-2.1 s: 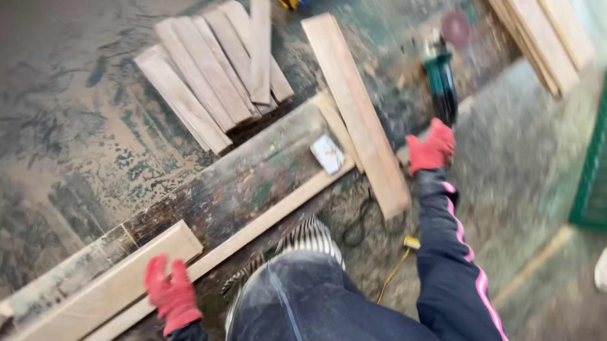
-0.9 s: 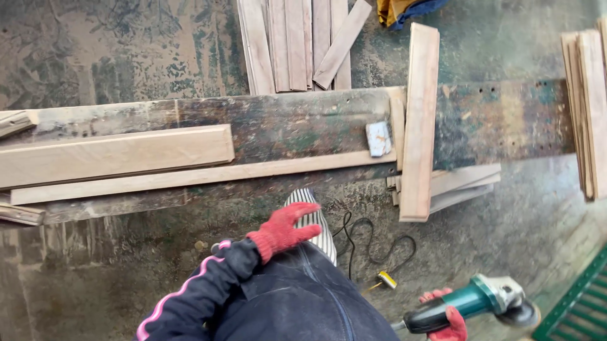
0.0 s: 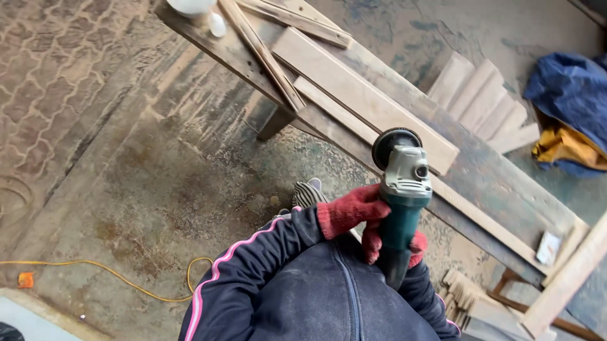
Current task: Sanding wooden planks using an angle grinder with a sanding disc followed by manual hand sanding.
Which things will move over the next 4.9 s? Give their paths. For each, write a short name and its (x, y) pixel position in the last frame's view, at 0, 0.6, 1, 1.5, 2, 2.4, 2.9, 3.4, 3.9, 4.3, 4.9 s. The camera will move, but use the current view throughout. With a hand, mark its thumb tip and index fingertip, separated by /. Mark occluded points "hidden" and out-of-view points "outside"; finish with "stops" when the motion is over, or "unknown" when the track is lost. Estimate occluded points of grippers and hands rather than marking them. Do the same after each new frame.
teal angle grinder with sanding disc: (404, 201) (414, 128) (423, 110) (428, 129) (452, 160) (426, 147) (390, 131) (376, 112) (369, 104) (355, 92) (320, 71)
left hand: (390, 208)/(398, 192) (373, 165)/(423, 133) (403, 151)/(434, 128) (394, 180)/(426, 166) (399, 193)/(419, 187) (417, 188)/(418, 177) (394, 162)/(390, 153) (386, 138)/(379, 135) (380, 129)/(371, 129) (368, 112)/(360, 116) (339, 90)/(322, 100)
right hand: (412, 239)/(373, 219) (377, 182)/(389, 154) (392, 138)/(425, 143) (395, 140)/(448, 146) (425, 153)/(465, 166) (380, 169)/(398, 176) (346, 164)/(366, 166) (343, 141)/(363, 145) (337, 133)/(357, 140) (324, 123)/(345, 129) (295, 104)/(319, 105)

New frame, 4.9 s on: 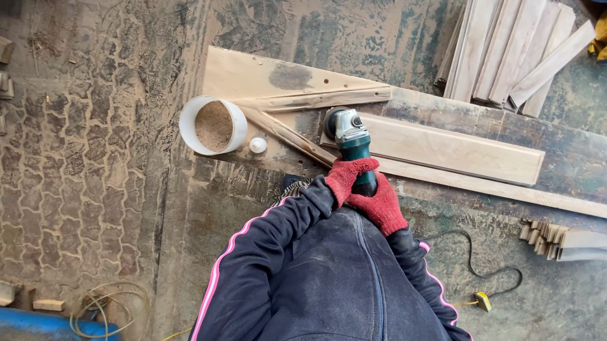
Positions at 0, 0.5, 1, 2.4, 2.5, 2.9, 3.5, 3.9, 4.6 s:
teal angle grinder with sanding disc: (355, 148) (390, 153) (387, 159) (376, 154) (372, 156) (386, 155) (368, 147) (383, 154) (387, 157)
left hand: (383, 160)/(356, 155) (402, 171)/(396, 167) (403, 174)/(394, 169) (399, 168)/(377, 160) (397, 169)/(373, 162) (414, 172)/(394, 163) (390, 162)/(372, 157) (404, 169)/(389, 162) (410, 176)/(394, 166)
right hand: (341, 196)/(362, 177) (372, 197)/(392, 185) (374, 202)/(394, 185) (364, 201)/(383, 184) (362, 201)/(382, 184) (368, 201)/(389, 186) (357, 195)/(378, 181) (364, 200)/(386, 185) (369, 205)/(389, 191)

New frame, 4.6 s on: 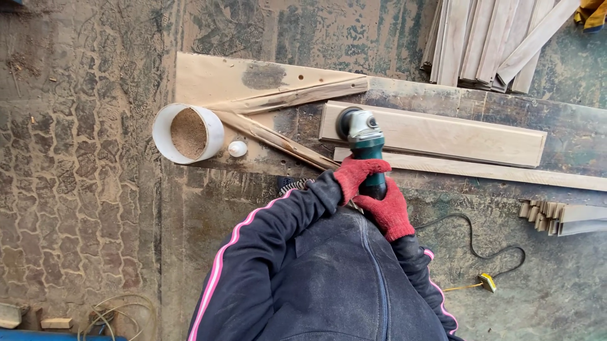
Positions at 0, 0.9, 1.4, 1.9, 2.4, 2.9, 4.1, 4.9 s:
teal angle grinder with sanding disc: (367, 150) (352, 153) (431, 168) (419, 174) (409, 172) (398, 155) (390, 151) (362, 151)
wide bevelled wooden plank: (432, 135) (432, 135) (432, 135) (430, 137) (404, 131) stops
left hand: (391, 167)/(375, 158) (381, 174)/(364, 165) (451, 196)/(442, 177) (433, 204)/(433, 185) (428, 197)/(424, 181) (422, 177)/(408, 164) (410, 170)/(396, 159) (388, 164)/(369, 158)
right hand: (352, 199)/(373, 183) (343, 202)/(365, 183) (440, 196)/(442, 184) (531, 142)/(540, 160) (506, 134)/(512, 156) (380, 204)/(396, 186) (371, 196)/(386, 187) (352, 197)/(367, 182)

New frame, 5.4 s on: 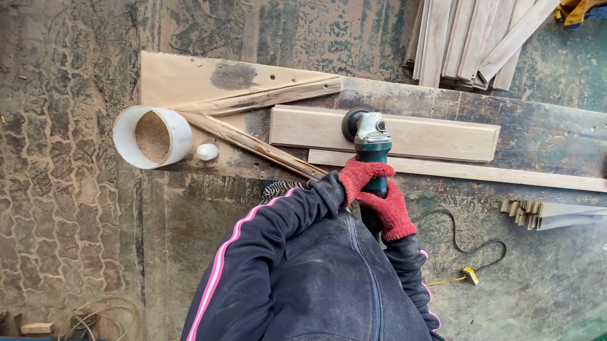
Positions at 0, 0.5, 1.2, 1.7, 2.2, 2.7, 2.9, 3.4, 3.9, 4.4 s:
teal angle grinder with sanding disc: (373, 153) (390, 155) (343, 157) (359, 159) (353, 157) (353, 154) (330, 158) (341, 156) (337, 157) (377, 154)
left hand: (395, 169)/(379, 161) (410, 174)/(396, 161) (363, 172)/(360, 162) (378, 174)/(366, 166) (373, 172)/(363, 164) (372, 171)/(363, 162) (348, 174)/(347, 170) (358, 172)/(358, 168) (355, 173)/(355, 168) (397, 170)/(385, 160)
right hand: (352, 196)/(368, 187) (367, 197)/(382, 190) (334, 205)/(349, 190) (338, 205)/(356, 193) (338, 203)/(355, 189) (339, 202)/(355, 188) (323, 203)/(338, 185) (335, 202)/(350, 187) (331, 203)/(346, 185) (355, 197)/(374, 188)

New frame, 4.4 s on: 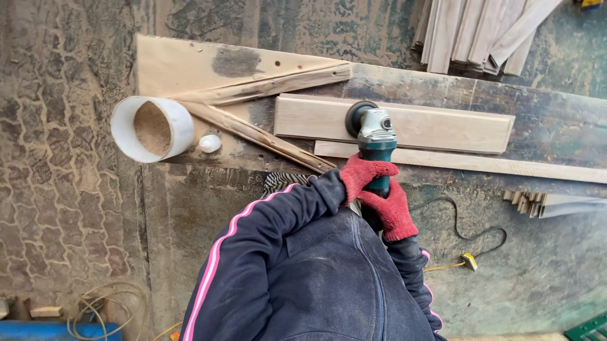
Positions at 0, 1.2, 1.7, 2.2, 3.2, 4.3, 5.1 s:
teal angle grinder with sanding disc: (377, 152) (321, 141) (351, 143) (308, 154) (324, 144) (406, 155) (391, 159)
left hand: (396, 170)/(384, 158) (341, 151)/(332, 148) (370, 158)/(361, 148) (326, 167)/(328, 164) (348, 154)/(333, 150) (427, 171)/(410, 159) (411, 177)/(395, 165)
right hand: (352, 195)/(371, 186) (308, 191)/(327, 176) (329, 190)/(348, 179) (302, 202)/(320, 178) (312, 195)/(332, 176) (382, 199)/(400, 192) (368, 204)/(385, 195)

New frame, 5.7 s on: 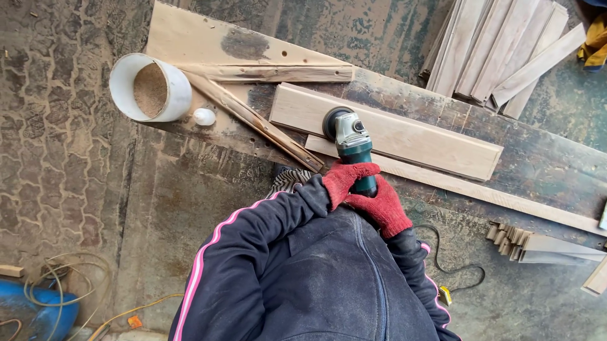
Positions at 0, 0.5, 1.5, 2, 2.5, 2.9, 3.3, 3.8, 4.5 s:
teal angle grinder with sanding disc: (356, 153) (395, 164) (369, 155) (372, 153) (403, 160) (361, 157) (388, 163) (376, 165) (407, 159)
left hand: (372, 170)/(370, 168) (415, 184)/(401, 172) (390, 170)/(377, 161) (397, 171)/(382, 162) (419, 178)/(407, 167) (384, 167)/(370, 162) (406, 181)/(394, 169) (399, 181)/(387, 172) (421, 177)/(409, 165)
right hand: (340, 199)/(358, 185) (365, 204)/(383, 196) (347, 200)/(364, 189) (351, 196)/(369, 186) (374, 196)/(390, 192) (346, 201)/(362, 188) (364, 203)/(382, 197) (356, 208)/(373, 198) (379, 194)/(394, 195)

